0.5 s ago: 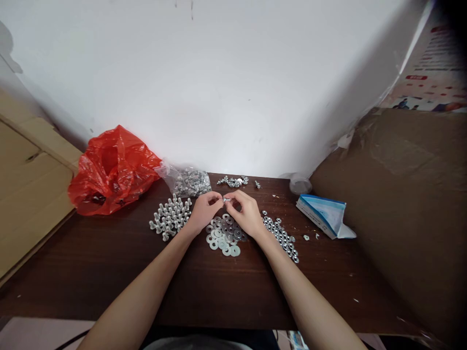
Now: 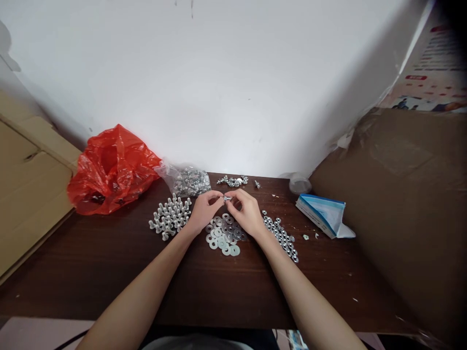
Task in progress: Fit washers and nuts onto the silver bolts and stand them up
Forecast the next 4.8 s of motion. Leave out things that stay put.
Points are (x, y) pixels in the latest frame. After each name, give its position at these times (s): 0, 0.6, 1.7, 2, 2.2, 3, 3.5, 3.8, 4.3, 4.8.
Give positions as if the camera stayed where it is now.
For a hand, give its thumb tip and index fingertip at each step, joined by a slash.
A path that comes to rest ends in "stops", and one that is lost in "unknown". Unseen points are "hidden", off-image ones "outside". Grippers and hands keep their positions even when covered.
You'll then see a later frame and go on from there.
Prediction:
silver bolt with washer and nut: (227, 198) (229, 199) (227, 197) (227, 198) (226, 197) (226, 204) (227, 201) (228, 199) (228, 185) (228, 185)
left hand: (225, 198)/(227, 199) (227, 199)/(230, 194) (225, 198)/(227, 196) (227, 200)/(226, 198) (226, 199)/(227, 198) (220, 204)/(226, 202) (217, 203)/(227, 204) (217, 203)/(226, 204) (213, 203)/(224, 202) (216, 205)/(224, 208)
right hand: (229, 202)/(224, 199) (228, 202)/(227, 201) (230, 200)/(228, 198) (229, 200)/(227, 195) (229, 197)/(227, 194) (231, 203)/(228, 203) (232, 203)/(229, 199) (229, 203)/(226, 197) (231, 201)/(228, 199) (230, 210)/(226, 209)

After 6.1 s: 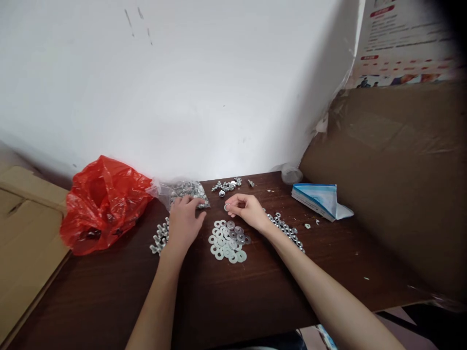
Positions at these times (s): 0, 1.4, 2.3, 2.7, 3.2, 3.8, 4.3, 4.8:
silver hex nut: hidden hidden hidden hidden hidden (256, 210) (242, 206) hidden
left hand: (203, 211)/(204, 204) (225, 209)/(223, 214) (224, 211)/(224, 211) (225, 214)/(226, 204) (223, 213)/(227, 210) (223, 208)/(226, 211) (226, 208)/(229, 209) (220, 205)/(223, 206)
right hand: (225, 207)/(227, 205) (222, 204)/(224, 202) (221, 207)/(222, 206) (224, 207)/(223, 206) (222, 207)/(223, 207) (257, 213)/(253, 210) (247, 206)/(241, 207) (238, 205)/(231, 203)

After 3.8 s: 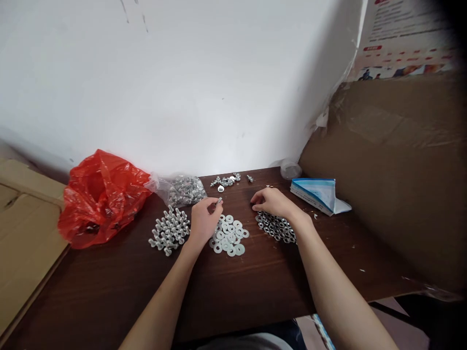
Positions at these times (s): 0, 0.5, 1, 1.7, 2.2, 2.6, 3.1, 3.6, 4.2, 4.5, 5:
silver hex nut: (254, 205) (240, 201) hidden hidden hidden (225, 197) (223, 198) (223, 196) (221, 197) stops
right hand: (255, 208)/(251, 205) (246, 201)/(239, 202) (237, 200)/(230, 198) (226, 207)/(222, 203) (225, 209)/(224, 207) (226, 197)/(225, 196) (223, 197)/(220, 196) (224, 196)/(221, 192) (224, 196)/(222, 199) (223, 200)/(219, 196) (222, 201)/(221, 197)

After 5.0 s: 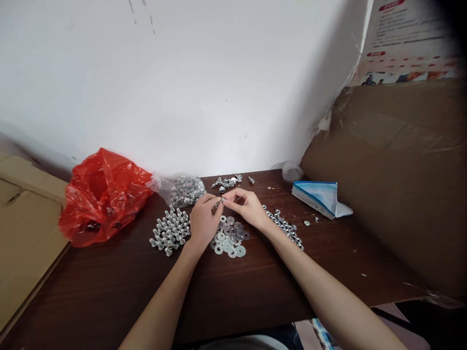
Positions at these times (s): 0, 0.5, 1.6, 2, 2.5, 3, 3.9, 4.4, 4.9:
right hand: (223, 202)/(223, 198) (224, 199)/(231, 206) (225, 202)/(221, 201) (223, 201)/(227, 207) (222, 203)/(223, 206) (223, 202)/(225, 206) (226, 196)/(228, 197) (229, 191)/(231, 208) (224, 199)/(228, 207)

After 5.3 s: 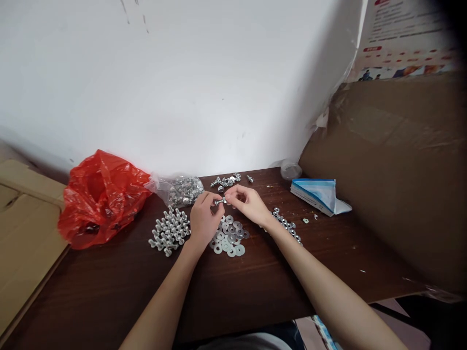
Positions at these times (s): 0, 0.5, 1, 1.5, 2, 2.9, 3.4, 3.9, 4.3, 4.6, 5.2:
right hand: (225, 195)/(225, 197) (223, 197)/(228, 210) (224, 197)/(227, 208) (222, 200)/(228, 209) (222, 202)/(225, 207) (226, 197)/(225, 198) (224, 199)/(222, 198) (222, 201)/(223, 204) (222, 200)/(226, 208) (223, 199)/(225, 206) (223, 200)/(221, 198)

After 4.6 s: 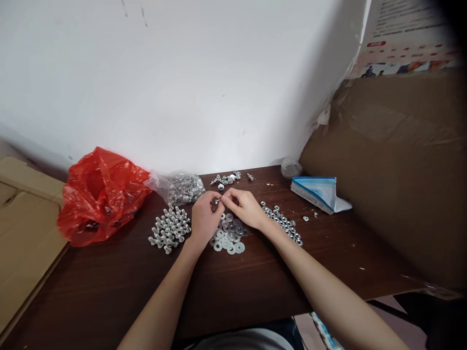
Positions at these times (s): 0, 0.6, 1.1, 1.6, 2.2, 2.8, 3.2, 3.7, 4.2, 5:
silver hex nut: (222, 198) (222, 195) (223, 195) (229, 202) (223, 198) (232, 202) (225, 198) (226, 199) (223, 196) (228, 200)
right hand: (223, 197)/(225, 204) (223, 198)/(220, 196) (223, 194)/(228, 199) (224, 190)/(230, 205) (223, 197)/(223, 197) (225, 192)/(227, 189) (223, 194)/(228, 203) (224, 193)/(223, 190) (223, 195)/(224, 198) (227, 197)/(226, 190)

